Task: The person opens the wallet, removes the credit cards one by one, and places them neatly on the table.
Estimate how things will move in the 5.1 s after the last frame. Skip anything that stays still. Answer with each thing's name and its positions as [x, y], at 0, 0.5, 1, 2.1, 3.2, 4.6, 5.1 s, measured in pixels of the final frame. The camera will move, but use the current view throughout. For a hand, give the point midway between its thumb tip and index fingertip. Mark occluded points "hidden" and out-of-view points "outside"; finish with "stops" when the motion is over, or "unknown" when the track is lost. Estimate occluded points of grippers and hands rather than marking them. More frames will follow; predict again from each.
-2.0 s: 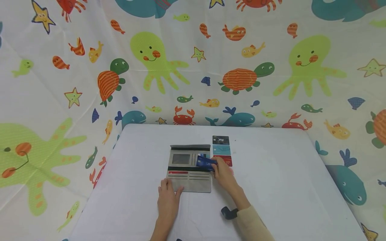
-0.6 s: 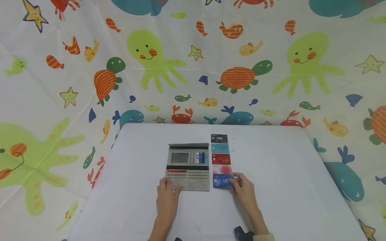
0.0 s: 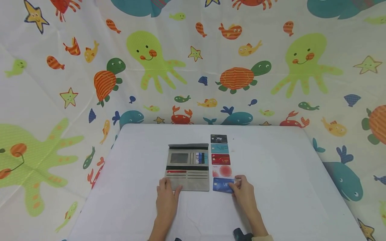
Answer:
right hand: [230, 182] [229, 181] [228, 181] [206, 173] [180, 172] [178, 172] [179, 169]

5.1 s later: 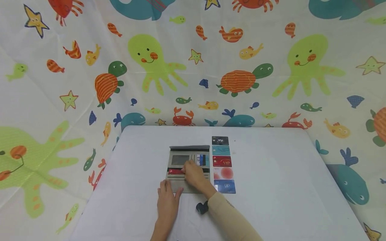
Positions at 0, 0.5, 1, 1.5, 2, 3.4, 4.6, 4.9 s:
red VIP card: [177, 171] [178, 170] [177, 169] [177, 168] [185, 162] [240, 138] stops
right hand: [180, 171] [181, 168] [179, 170] [179, 171] [185, 161] [244, 140] stops

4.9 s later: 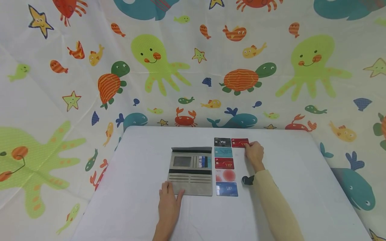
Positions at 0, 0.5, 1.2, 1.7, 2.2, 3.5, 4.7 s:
right hand: [245, 145] [245, 146] [234, 146] [217, 149] [206, 152] [196, 160] [196, 159]

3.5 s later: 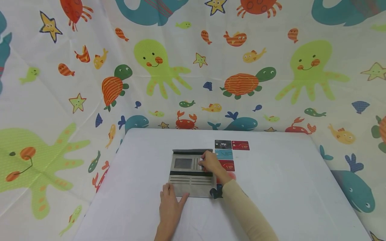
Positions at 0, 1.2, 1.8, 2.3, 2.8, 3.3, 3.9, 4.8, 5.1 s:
white card: [201, 163] [201, 163] [202, 163] [203, 164] [203, 163] [204, 163] [207, 163] [215, 161] [222, 158]
right hand: [196, 162] [197, 161] [199, 162] [201, 162] [200, 163] [202, 163] [207, 165] [218, 161] [226, 158]

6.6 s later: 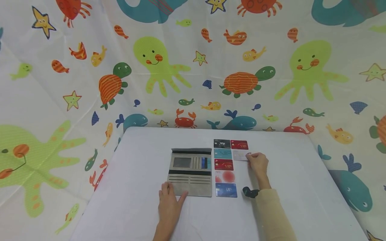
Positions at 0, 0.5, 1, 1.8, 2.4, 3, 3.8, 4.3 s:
right hand: [247, 157] [246, 156] [246, 156] [245, 154] [231, 155] [213, 158] [202, 161] [199, 161]

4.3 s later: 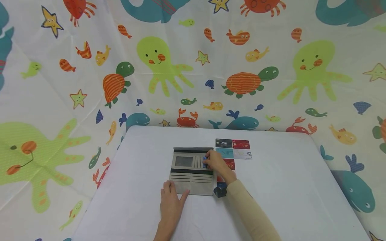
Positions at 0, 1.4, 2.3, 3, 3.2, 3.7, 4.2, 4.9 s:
right hand: [201, 161] [202, 160] [203, 161] [206, 160] [208, 160] [214, 162] [208, 163] [213, 163]

